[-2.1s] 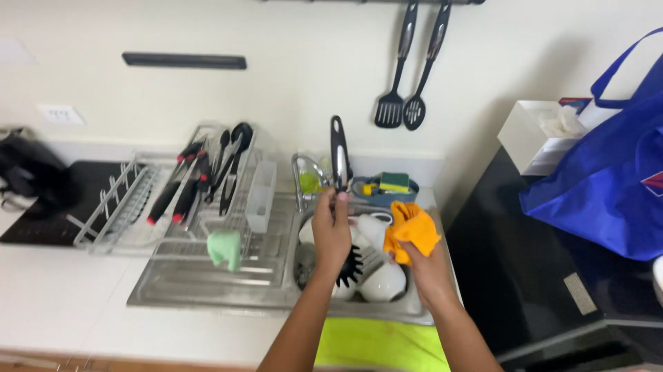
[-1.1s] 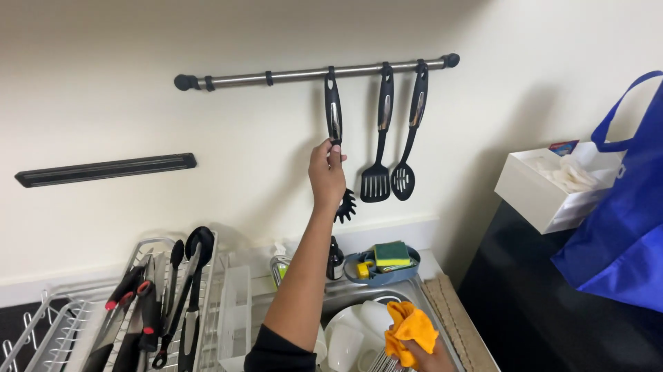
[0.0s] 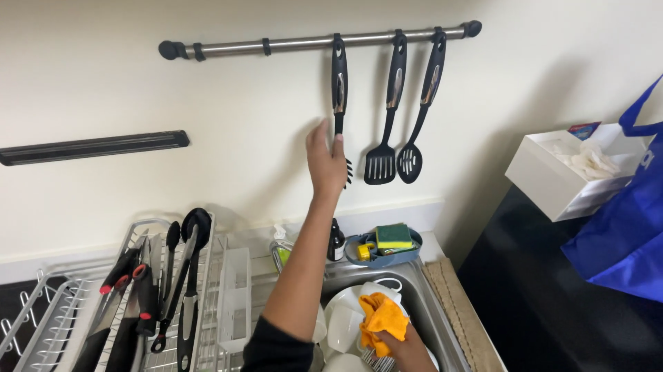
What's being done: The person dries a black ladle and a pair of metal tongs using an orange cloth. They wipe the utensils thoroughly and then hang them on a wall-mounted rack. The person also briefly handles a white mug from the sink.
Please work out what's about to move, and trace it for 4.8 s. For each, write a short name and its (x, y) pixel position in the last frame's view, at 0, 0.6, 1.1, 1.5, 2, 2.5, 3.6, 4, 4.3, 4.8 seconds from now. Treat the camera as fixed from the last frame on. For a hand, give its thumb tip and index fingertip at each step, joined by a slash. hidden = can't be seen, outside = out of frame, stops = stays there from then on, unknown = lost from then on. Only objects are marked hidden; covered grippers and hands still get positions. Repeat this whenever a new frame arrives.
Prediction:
black pasta server: (339, 116) (347, 164) stops
orange cloth: (382, 321) outside outside outside outside outside outside outside outside outside
left hand: (341, 134)/(330, 124) outside outside outside outside outside outside outside outside outside
right hand: (378, 330)/(381, 312) outside/(370, 364) outside outside outside outside outside outside outside outside

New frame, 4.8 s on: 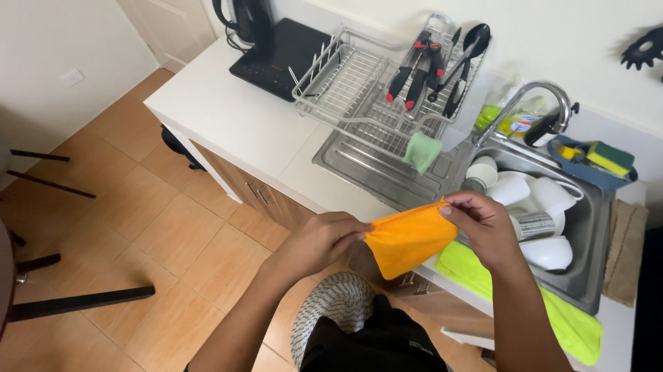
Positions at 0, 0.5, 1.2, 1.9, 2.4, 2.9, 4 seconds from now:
orange cloth: (409, 238) (450, 218) (430, 214) (443, 210) (382, 184) (337, 218) (242, 248)
left hand: (360, 238)/(369, 228) (408, 217)/(410, 199) (386, 199)/(378, 192) (384, 204)/(393, 192) (333, 161)/(369, 171) (316, 228)/(334, 228) (186, 266)/(215, 247)
right hand: (447, 211)/(443, 205) (467, 199)/(462, 195) (454, 208)/(454, 201) (473, 185)/(476, 175) (432, 162)/(408, 173) (364, 218)/(355, 220) (242, 200)/(230, 215)

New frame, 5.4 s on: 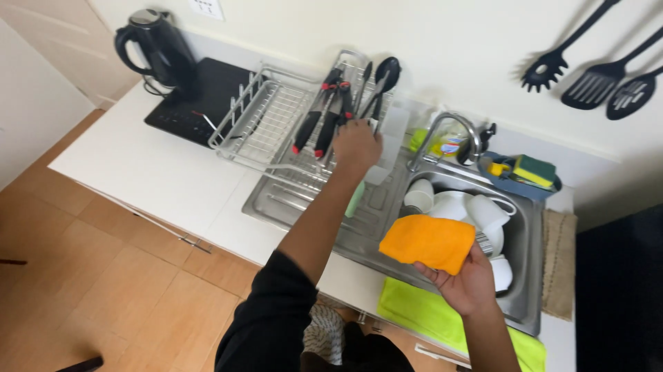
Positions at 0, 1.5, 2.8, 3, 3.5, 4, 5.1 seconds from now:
orange cloth: (430, 243) outside outside outside outside outside outside
black serving spoon: (378, 103) outside outside outside outside outside outside
left hand: (380, 132)/(366, 131) outside outside outside outside outside outside
right hand: (471, 237)/(440, 228) outside outside outside outside outside outside

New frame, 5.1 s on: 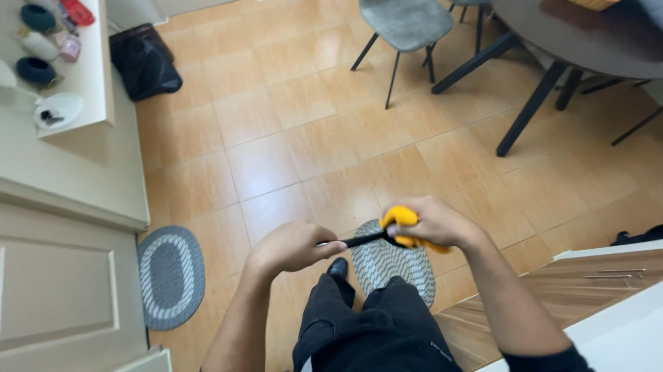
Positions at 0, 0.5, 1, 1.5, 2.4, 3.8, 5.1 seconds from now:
orange cloth: (406, 225) (436, 172) (430, 167) (417, 178) (437, 130) (393, 186) (434, 227)
black serving spoon: (352, 242) (385, 207) (388, 225) (389, 220) (391, 213) (384, 216) (351, 264)
left hand: (344, 247)/(330, 252) (373, 219)/(367, 220) (376, 241)/(370, 264) (381, 231)/(372, 244) (389, 228)/(378, 240) (386, 222)/(387, 243) (342, 271)/(333, 275)
right hand: (388, 218)/(385, 208) (434, 158)/(433, 149) (435, 145)/(441, 133) (393, 159)/(416, 166) (469, 107)/(440, 125) (405, 172)/(380, 177) (417, 231)/(416, 237)

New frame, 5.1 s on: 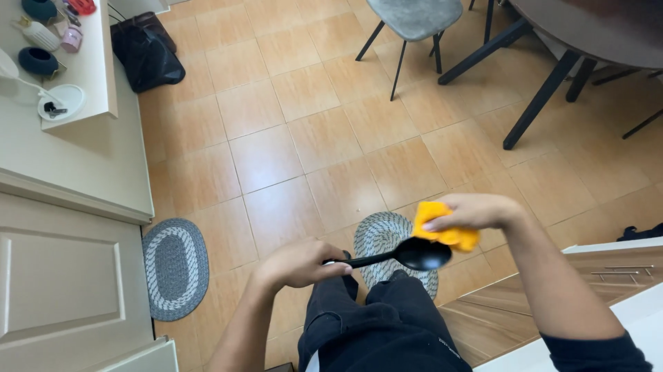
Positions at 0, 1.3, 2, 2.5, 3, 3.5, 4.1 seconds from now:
orange cloth: (443, 226) (419, 240) (432, 202) (403, 186) (400, 211) (415, 190) (406, 205)
black serving spoon: (357, 262) (373, 256) (404, 236) (398, 209) (397, 218) (420, 177) (413, 188)
left hand: (348, 270)/(339, 273) (363, 263)/(357, 262) (387, 246)/(379, 267) (389, 217)/(393, 247) (387, 216)/(394, 246) (395, 217)/(409, 239) (386, 223)/(404, 250)
right hand: (426, 230)/(425, 236) (424, 269)/(421, 254) (472, 175)/(433, 179) (437, 175)/(406, 160) (401, 193)/(385, 199) (428, 170)/(402, 182) (408, 185)/(393, 188)

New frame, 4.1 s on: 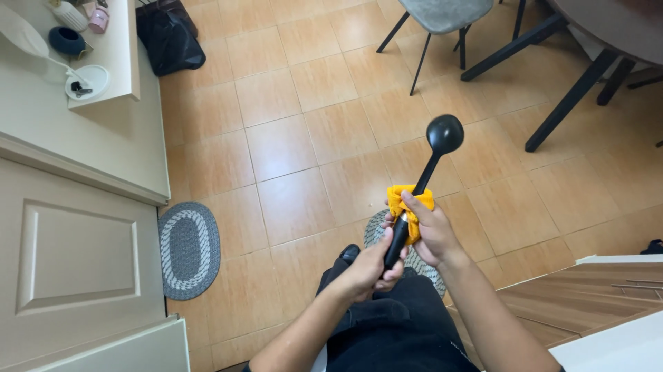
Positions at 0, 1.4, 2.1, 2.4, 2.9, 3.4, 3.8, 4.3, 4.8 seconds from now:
orange cloth: (409, 210) (377, 232) (435, 236) (391, 247) (389, 255) (352, 218) (385, 246) (455, 254) (388, 262)
black serving spoon: (417, 193) (356, 203) (267, 186) (350, 200) (321, 184) (337, 179) (342, 195) (278, 193) (335, 209)
left hand: (388, 227)/(405, 255) (334, 159)/(344, 187) (221, 142)/(244, 166) (334, 149)/(339, 177) (283, 133)/(295, 158) (321, 131)/(323, 156) (317, 142)/(320, 164) (245, 154)/(254, 169) (308, 156)/(313, 180)
right hand: (412, 190)/(397, 192) (363, 223)/(358, 206) (428, 228)/(411, 217) (360, 234)/(362, 241) (362, 247)/(366, 251) (335, 214)/(342, 195) (369, 234)/(378, 234) (436, 241)/(428, 244) (375, 247)/(371, 265)

